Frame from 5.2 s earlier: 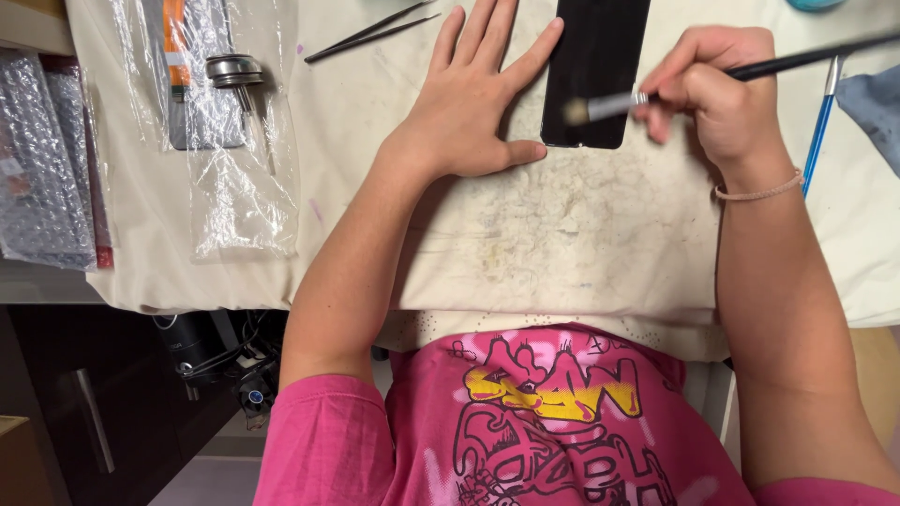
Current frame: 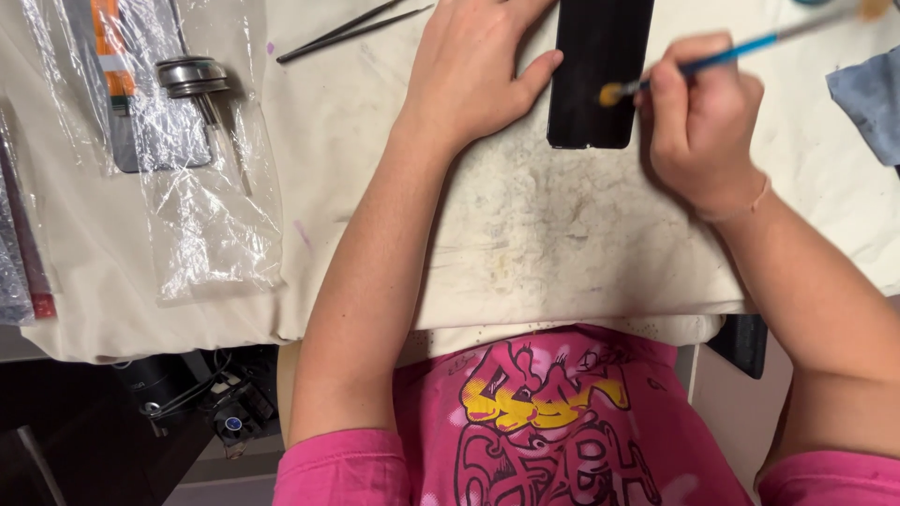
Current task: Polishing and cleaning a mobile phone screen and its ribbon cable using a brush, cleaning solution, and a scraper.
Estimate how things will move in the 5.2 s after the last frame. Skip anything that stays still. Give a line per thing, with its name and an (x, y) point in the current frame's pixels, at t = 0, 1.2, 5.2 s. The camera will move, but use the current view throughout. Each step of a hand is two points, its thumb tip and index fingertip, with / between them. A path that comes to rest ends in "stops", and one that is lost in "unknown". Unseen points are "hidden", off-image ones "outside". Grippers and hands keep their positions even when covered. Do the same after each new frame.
blue double-ended brush: (738, 51) (707, 21) (807, 179)
left hand: (557, 54)/(552, 7) (550, 49)/(547, 10) (577, 39)/outside
right hand: (670, 54)/(663, 69) (652, 25)/(646, 40) unknown

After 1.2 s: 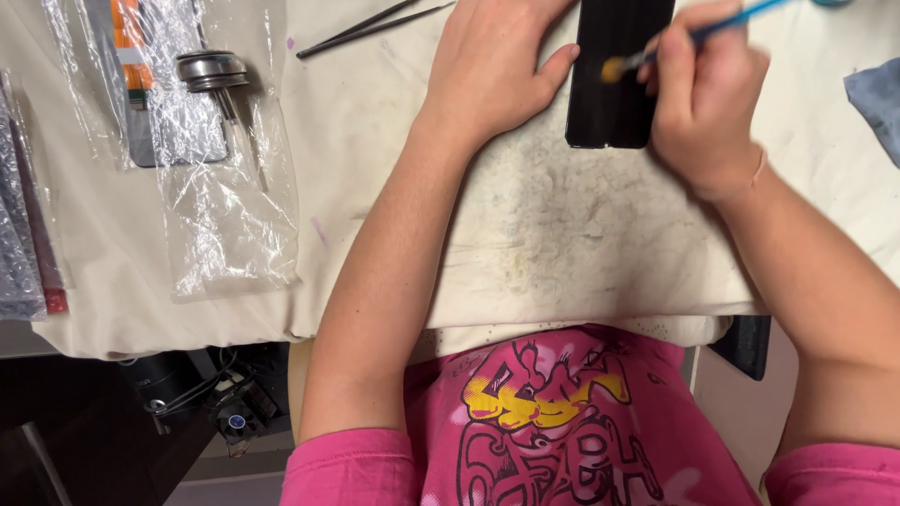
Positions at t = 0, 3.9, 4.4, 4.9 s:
long black-handled brush: hidden hidden (885, 72) (749, 108)
blue double-ended brush: (731, 22) (830, 180) stops
left hand: (573, 49)/(572, 10) (602, 39)/outside (593, 70)/outside (595, 76)/outside

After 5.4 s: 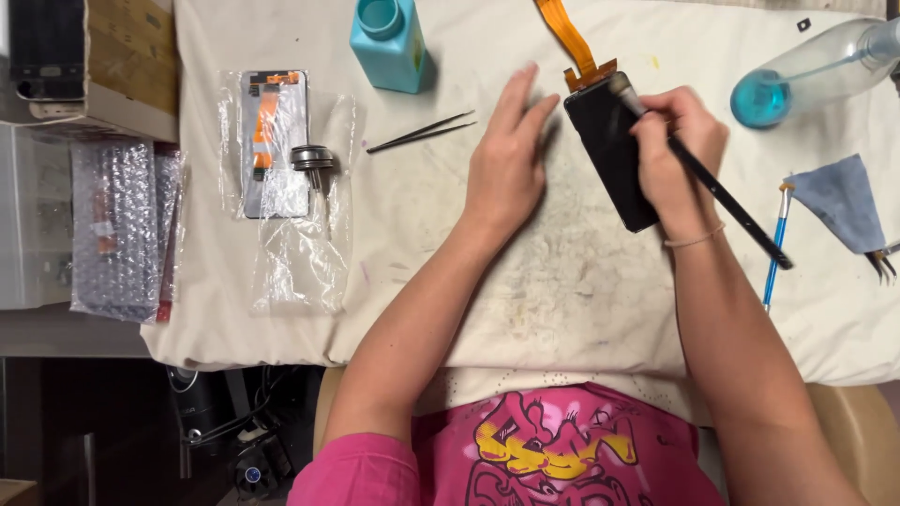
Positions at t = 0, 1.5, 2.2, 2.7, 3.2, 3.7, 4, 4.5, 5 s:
black phone screen with orange ribbon cable: (613, 152) (622, 143) (621, 143) (621, 153) (621, 153) (619, 154) (622, 153) (633, 145) (633, 152)
long black-handled brush: (700, 171) (712, 222) (708, 234) (719, 221) (713, 235) (709, 237) (703, 246) (693, 298) (703, 294)
left hand: (535, 136)/(552, 100) (584, 181)/(577, 122) (588, 188)/(589, 136) (588, 188)/(588, 136) (588, 189)/(589, 137) (588, 190)/(588, 138) (589, 190)/(589, 138) (594, 154)/(599, 138) (583, 148)/(583, 153)
right hand: (645, 122)/(629, 115) (632, 163)/(617, 159) (627, 175)/(617, 158) (638, 175)/(635, 152) (639, 169)/(642, 160) (649, 174)/(631, 136) (653, 180)/(637, 142) (642, 212)/(619, 181) (665, 217)/(648, 190)

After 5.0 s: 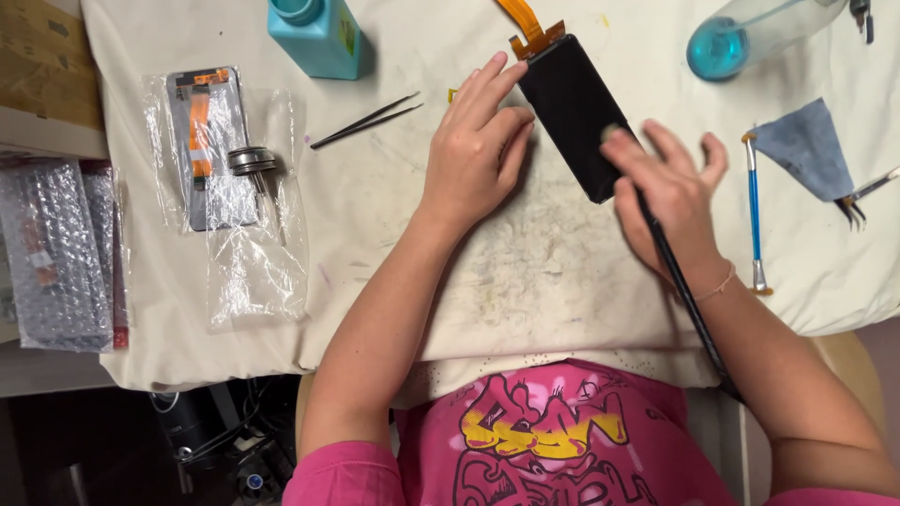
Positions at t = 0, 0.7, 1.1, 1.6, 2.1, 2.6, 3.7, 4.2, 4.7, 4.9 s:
black phone screen with orange ribbon cable: (579, 119) (586, 115) (586, 115) (593, 121) (589, 144) (559, 114) (575, 89) (568, 89) (562, 99) (564, 97)
long black-handled brush: (668, 260) (661, 298) (665, 317) (893, 166) (842, 107) stops
blue double-ended brush: (755, 214) (755, 214) (755, 214) (755, 214) (748, 218) (824, 190) (784, 26) (781, 11) (723, 48) (745, 25)
left hand: (525, 121)/(526, 126) (497, 112)/(496, 107) (509, 101)/(482, 68) (539, 45)/(521, 37) (526, 84)/(548, 80) (503, 115)/(496, 108) (520, 137)/(551, 97) (518, 135)/(549, 94) (519, 129)/(551, 85) (519, 132)/(554, 88)
right hand: (621, 185)/(600, 158) (620, 213)/(600, 188) (624, 236)/(603, 209) (892, 130)/(835, 154) (731, 239)/(754, 249) (773, 198)/(778, 197) (669, 23)/(661, 23) (656, 23)/(646, 33) (609, 50)/(603, 52) (620, 44)/(612, 46)

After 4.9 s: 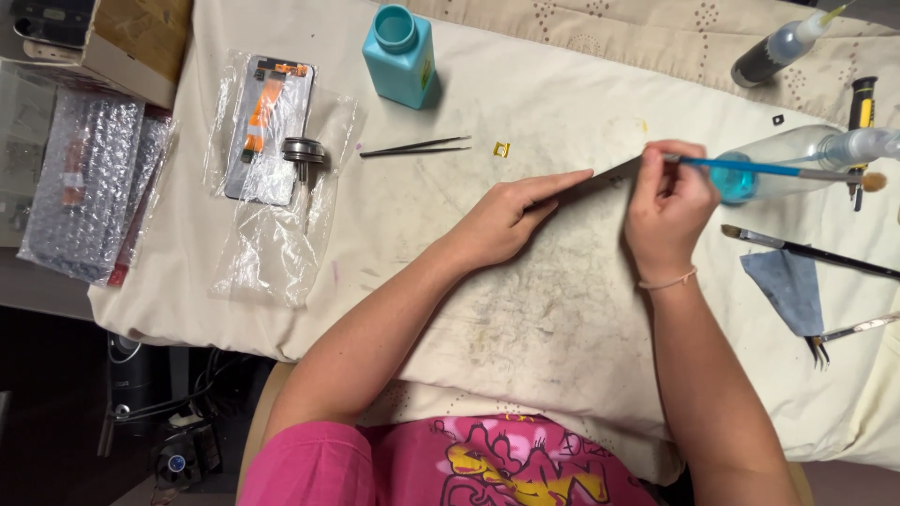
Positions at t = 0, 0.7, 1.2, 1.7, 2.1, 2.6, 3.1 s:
black phone screen with orange ribbon cable: (598, 180) (617, 167) (606, 176) (607, 176) (604, 174) (603, 168) (599, 174)
blue double-ended brush: (762, 167) (684, 211) (625, 252) (577, 283) (584, 280) (645, 226) (695, 206)
right hand: (656, 151)/(649, 150) (594, 180)/(589, 177) (548, 210)/(550, 201) (532, 222)/(530, 214) (535, 215)/(534, 206) (571, 197)/(566, 182) (608, 178)/(603, 165)

